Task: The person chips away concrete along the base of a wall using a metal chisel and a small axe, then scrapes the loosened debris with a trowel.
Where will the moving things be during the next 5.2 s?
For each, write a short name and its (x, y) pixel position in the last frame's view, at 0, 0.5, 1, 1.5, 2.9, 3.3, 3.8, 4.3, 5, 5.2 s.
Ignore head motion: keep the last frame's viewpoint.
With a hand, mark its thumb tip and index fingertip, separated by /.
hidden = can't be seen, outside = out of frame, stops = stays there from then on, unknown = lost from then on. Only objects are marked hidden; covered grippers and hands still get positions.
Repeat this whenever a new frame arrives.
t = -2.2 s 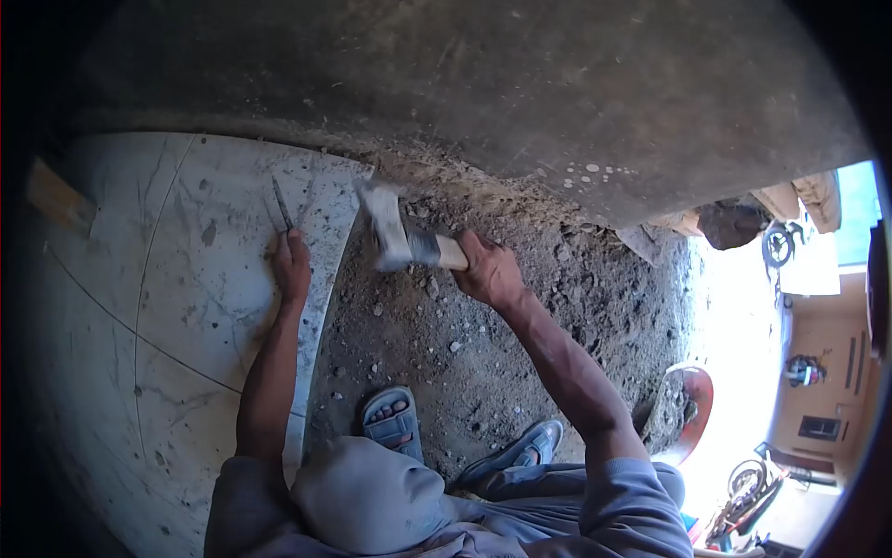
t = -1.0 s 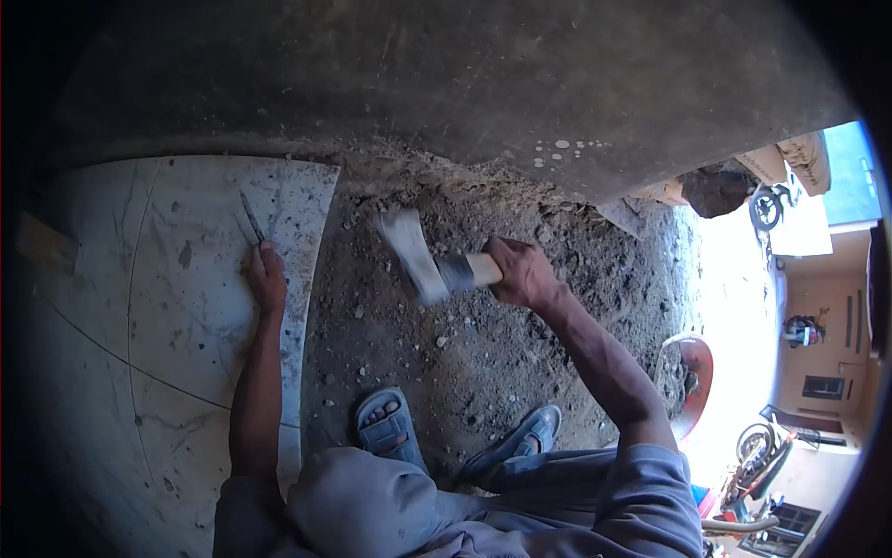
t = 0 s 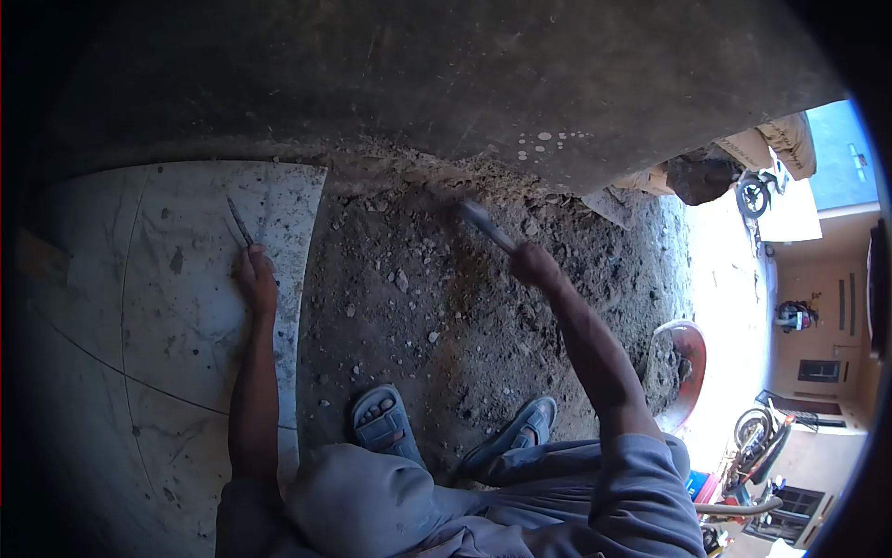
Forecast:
small axe with wooden handle: (488, 227) (515, 315) (531, 318) (600, 322) (575, 280) (623, 288) (590, 258) (563, 253) (660, 267) (702, 314)
thin metal chisel: (245, 233) (256, 228) (479, 265) (515, 233) (527, 219) (530, 213) (530, 206) (527, 199) (522, 201) (519, 204)
left hand: (255, 250)/(265, 253) (267, 247)/(269, 248) (484, 265)/(478, 279) (518, 229)/(523, 239) (531, 215)/(536, 224) (530, 207)/(531, 213) (530, 198)/(530, 208) (527, 190)/(526, 199) (528, 198)/(527, 204) (525, 199)/(525, 205)
right hand: (507, 263)/(510, 263) (538, 353)/(540, 340) (531, 364)/(535, 339) (588, 349)/(590, 340) (575, 300)/(582, 297) (591, 284)/(600, 279) (593, 276)/(590, 272) (562, 282)/(565, 280) (643, 282)/(636, 280) (688, 301)/(671, 299)

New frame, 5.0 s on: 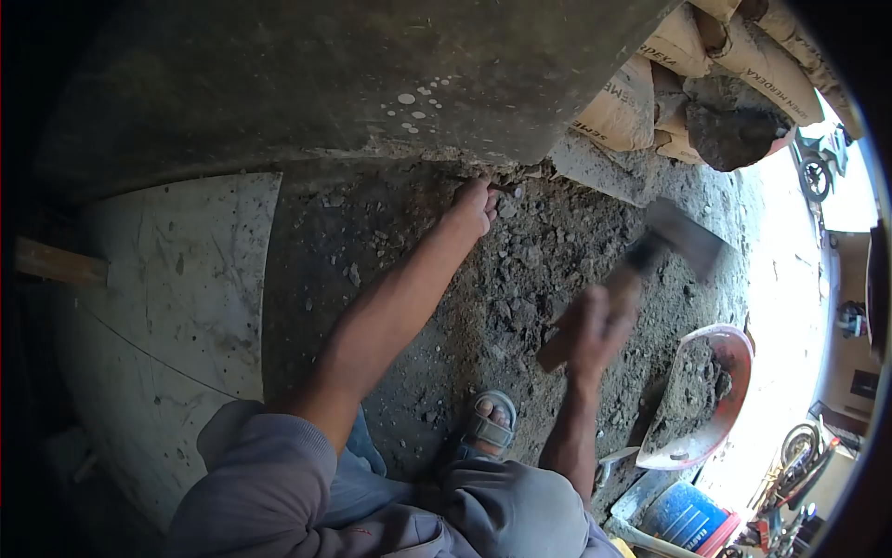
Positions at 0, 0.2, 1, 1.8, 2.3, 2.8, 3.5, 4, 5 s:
small axe with wooden handle: (636, 262) (689, 351) (703, 305) (537, 276) (568, 327) (565, 334) (614, 392) (575, 357) (507, 280)
thin metal chisel: (479, 179) (479, 183) (480, 181) (476, 204) (469, 204) (482, 231) (465, 210) stops
left hand: (487, 175)/(488, 182) (486, 176)/(487, 183) (486, 170)/(488, 181) (486, 205)/(489, 216) (482, 208)/(486, 215) (490, 232)/(495, 239) (463, 196)/(472, 199) (466, 200)/(476, 204) (471, 203)/(480, 207)
right hand: (602, 286)/(597, 282) (666, 327)/(637, 320) (641, 303)/(638, 293) (519, 313)/(532, 308) (549, 354)/(554, 348) (545, 362)/(554, 357) (547, 337)/(544, 327) (510, 335)/(518, 319) (497, 304)/(500, 306)

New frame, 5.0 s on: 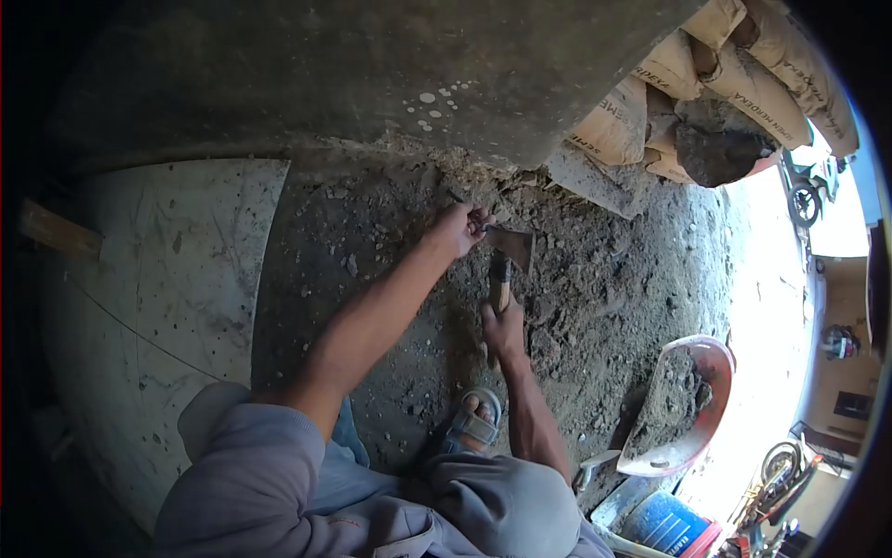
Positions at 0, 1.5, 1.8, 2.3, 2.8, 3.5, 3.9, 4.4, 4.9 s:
small axe with wooden handle: (500, 278) (572, 312) (570, 327) (523, 320) (497, 251) (624, 323) (543, 268) (580, 280) (610, 299)
thin metal chisel: (468, 212) (477, 209) (465, 232) (461, 208) (476, 198) stops
left hand: (470, 203)/(479, 208) (488, 214)/(493, 216) (465, 238)/(476, 245) (458, 203)/(470, 207) (472, 187)/(480, 189) (476, 188)/(484, 193) (471, 189)/(482, 192) (475, 185)/(483, 193) (478, 189)/(487, 195)
right hand: (489, 299)/(492, 301) (541, 338)/(545, 341) (539, 348)/(542, 350) (500, 340)/(514, 336) (489, 275)/(501, 279) (538, 303)/(531, 302) (512, 295)/(512, 305) (526, 294)/(526, 303) (543, 288)/(541, 296)

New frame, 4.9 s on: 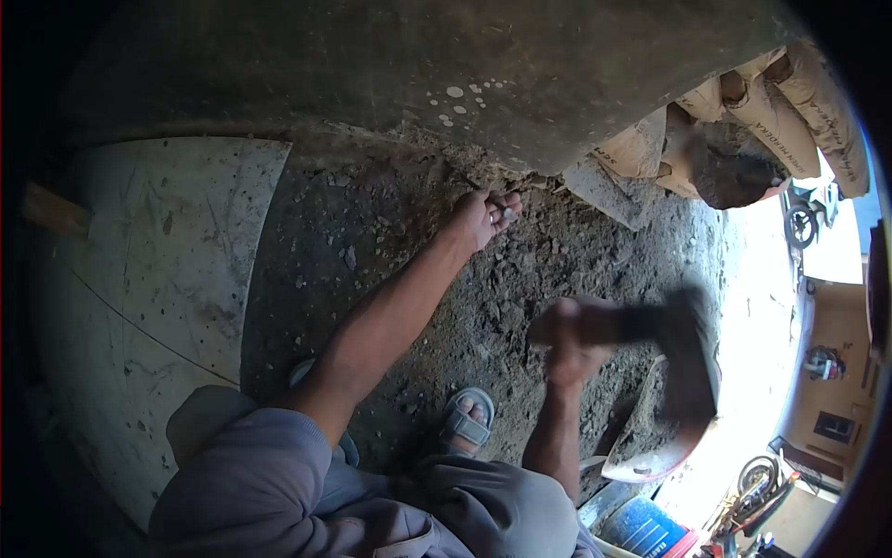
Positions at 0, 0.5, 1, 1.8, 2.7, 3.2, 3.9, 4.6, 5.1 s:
small axe with wooden handle: (627, 324) (654, 382) (646, 370) (669, 335) (579, 287) (549, 297) (566, 336) (518, 338) (480, 301)
thin metal chisel: (489, 199) (492, 198) (496, 197) (495, 197) (495, 197) (492, 198) (476, 215) (439, 208) (429, 207)
left hand: (490, 189)/(500, 197) (492, 192)/(507, 197) (499, 193)/(509, 199) (499, 193)/(508, 198) (496, 197)/(507, 203) (462, 213)/(465, 218) (487, 220)/(489, 230) (437, 205)/(447, 211) (426, 202)/(434, 206)
right hand: (563, 307)/(557, 313) (583, 322)/(573, 315) (579, 300)/(572, 301) (607, 310)/(598, 305) (534, 302)/(533, 317) (511, 298)/(519, 296) (534, 354)/(533, 365) (493, 362)/(508, 348) (463, 325)/(481, 317)

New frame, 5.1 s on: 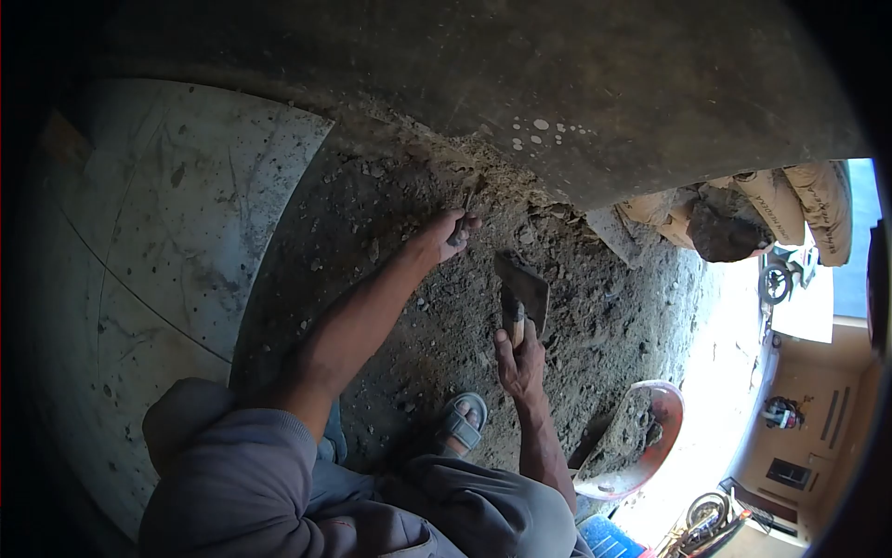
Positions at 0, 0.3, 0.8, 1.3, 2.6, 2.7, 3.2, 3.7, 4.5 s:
small axe with wooden handle: (514, 311) (544, 358) (495, 264) (483, 265) (487, 336) (489, 337) (494, 316) (493, 387) (519, 338)
thin metal chisel: (463, 216) (476, 200) (477, 198) (478, 202) (459, 219) (461, 217) (471, 225) (476, 225) (491, 237)
left hand: (462, 211)/(470, 216) (473, 190)/(478, 197) (479, 193)/(482, 199) (474, 192)/(477, 201) (463, 213)/(468, 223) (467, 211)/(471, 222) (475, 215)/(478, 226) (477, 213)/(483, 224) (496, 242)/(493, 248)
right hand: (499, 331)/(510, 326) (497, 326)/(510, 299) (503, 290)/(511, 275) (489, 301)/(505, 287) (487, 364)/(497, 348) (492, 359)/(504, 336) (496, 332)/(511, 319) (491, 346)/(506, 339) (503, 362)/(512, 363)

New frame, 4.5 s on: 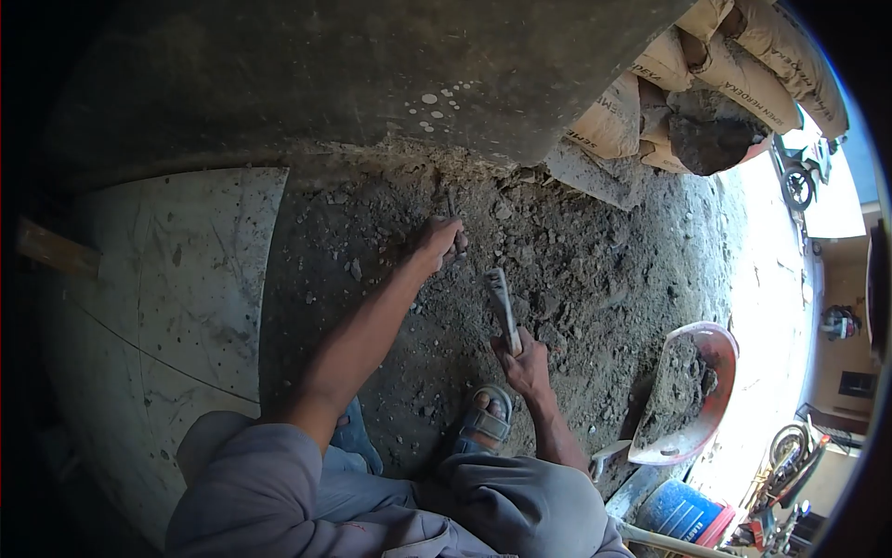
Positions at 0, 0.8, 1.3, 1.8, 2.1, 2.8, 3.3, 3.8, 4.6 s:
small axe with wooden handle: (506, 317) (566, 258) (587, 248) (634, 268) (549, 240) (650, 280) (620, 254) (570, 284) (489, 278)
thin metal chisel: (456, 223) (493, 204) (496, 197) (494, 197) (494, 198) (491, 200) (478, 201) (480, 214) (462, 202)
left hand: (461, 226)/(459, 233) (492, 192)/(495, 199) (495, 189)/(500, 195) (491, 189)/(495, 193) (490, 190)/(494, 193) (489, 192)/(494, 198) (497, 204)/(502, 212) (485, 214)/(493, 220) (462, 199)/(475, 203)
right hand: (493, 345)/(507, 344) (549, 277)/(544, 282) (573, 264)/(559, 271) (611, 272)/(590, 278) (566, 258)/(552, 269) (618, 265)/(601, 267) (596, 264)/(590, 273) (549, 306)/(548, 313) (497, 312)/(503, 294)

